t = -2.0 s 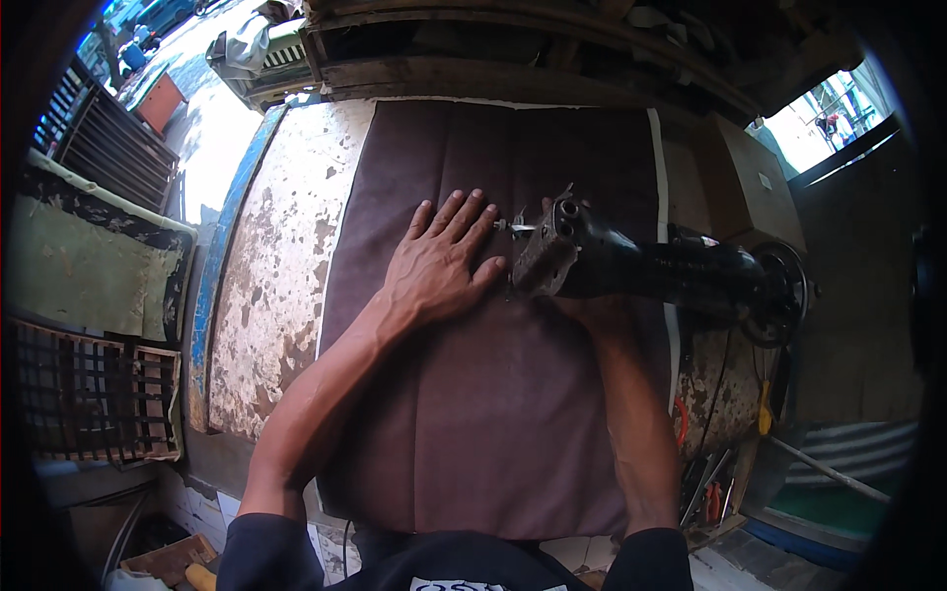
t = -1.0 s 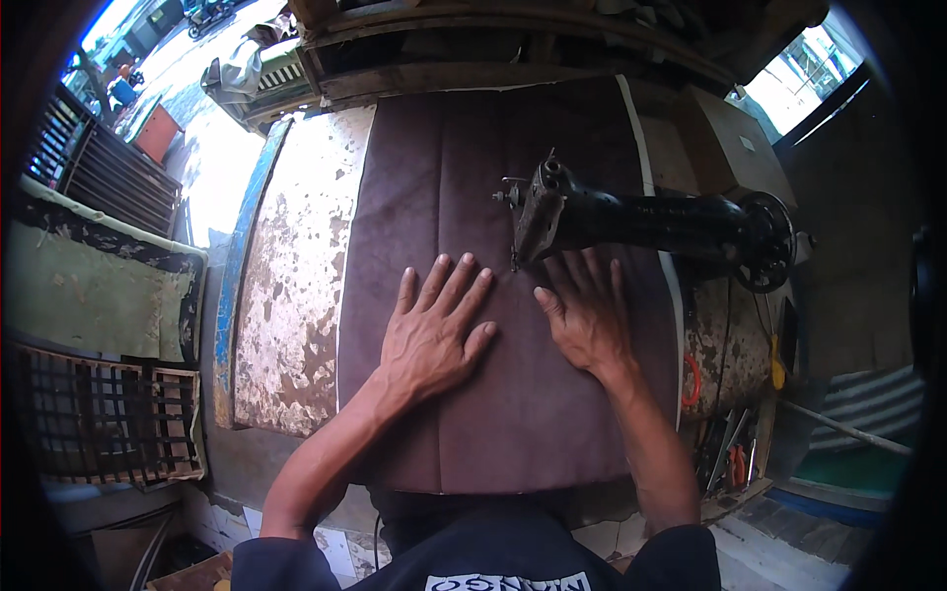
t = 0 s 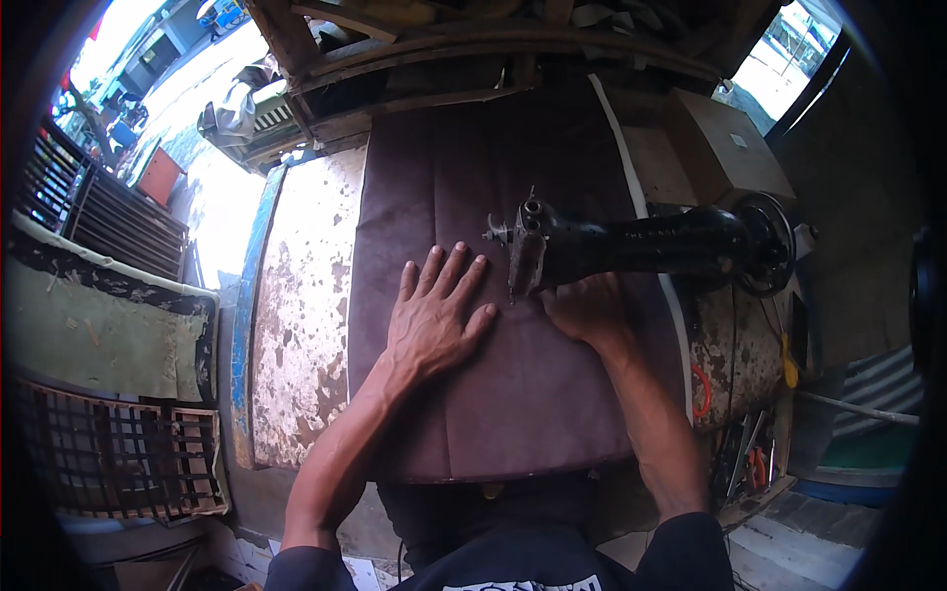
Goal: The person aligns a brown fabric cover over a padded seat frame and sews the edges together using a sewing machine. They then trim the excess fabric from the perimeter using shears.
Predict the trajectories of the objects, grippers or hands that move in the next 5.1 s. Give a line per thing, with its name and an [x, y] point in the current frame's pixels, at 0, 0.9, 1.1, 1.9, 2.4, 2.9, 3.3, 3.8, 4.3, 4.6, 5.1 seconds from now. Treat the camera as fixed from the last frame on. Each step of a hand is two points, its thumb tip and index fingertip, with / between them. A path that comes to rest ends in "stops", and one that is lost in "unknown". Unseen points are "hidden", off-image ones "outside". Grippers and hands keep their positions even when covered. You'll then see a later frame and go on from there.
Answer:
brown padded fabric seat cover: [496, 266] [494, 222] [497, 213] [494, 201] [500, 183] [493, 182] [493, 181] [490, 166] stops
right hand: [543, 284]/[548, 266] [521, 256]/[530, 198] [526, 273]/[537, 233] [537, 284]/[548, 268] [541, 261]/[546, 228] [533, 330]/[547, 291] [538, 314]/[546, 284] [537, 307]/[543, 292] [533, 354]/[529, 320] stops

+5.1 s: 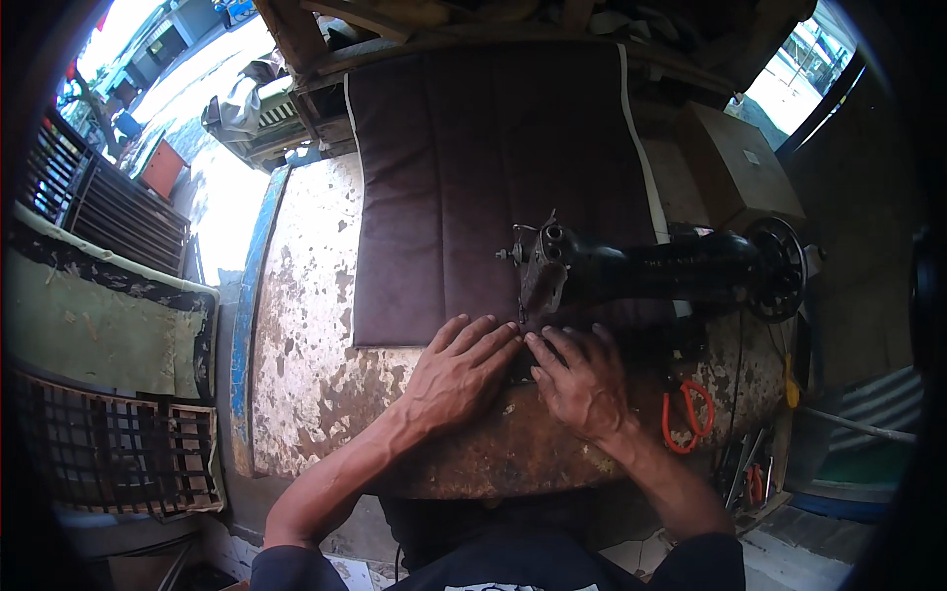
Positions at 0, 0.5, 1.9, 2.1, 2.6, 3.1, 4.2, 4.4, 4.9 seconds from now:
brown padded fabric seat cover: [497, 176] [497, 168] [416, 221] [406, 222] [390, 253] [362, 328] [369, 325] [378, 320] [374, 316]
left hand: [497, 372]/[516, 336] [496, 361]/[514, 322] [428, 399]/[394, 350] [440, 348]/[405, 356] [357, 344]/[326, 303] [485, 361]/[491, 313] [509, 363]/[510, 316] [511, 370]/[514, 323] [505, 362]/[507, 315]
right hand: [537, 372]/[532, 338] [546, 358]/[541, 324] [542, 257]/[535, 231] [539, 260]/[530, 232] [545, 257]/[531, 233] [538, 251]/[532, 216] [546, 247]/[528, 224] [555, 248]/[532, 226] [543, 252]/[531, 225]

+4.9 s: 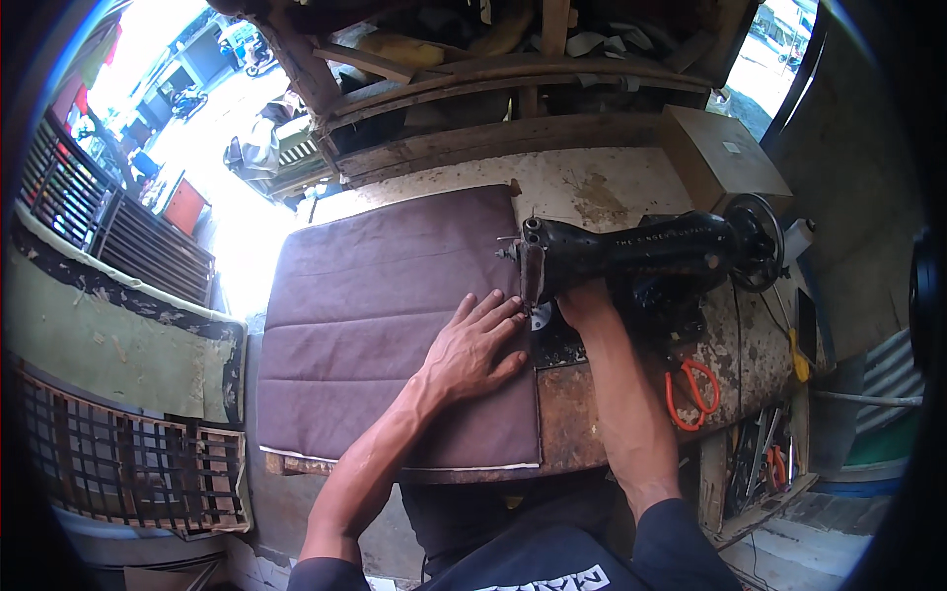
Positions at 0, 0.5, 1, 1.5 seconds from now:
brown padded fabric seat cover: [397, 322] [368, 322] [336, 362] [334, 367]
orange-handled shears: [690, 380] [690, 380] [595, 398] [450, 424]
left hand: [515, 358]/[515, 316] [472, 347]/[468, 307] [431, 384]/[426, 343] [434, 381]/[429, 344]
right hand: [543, 259]/[531, 236] [588, 309]/[582, 297] [610, 417]/[619, 382] [461, 398]/[459, 410]

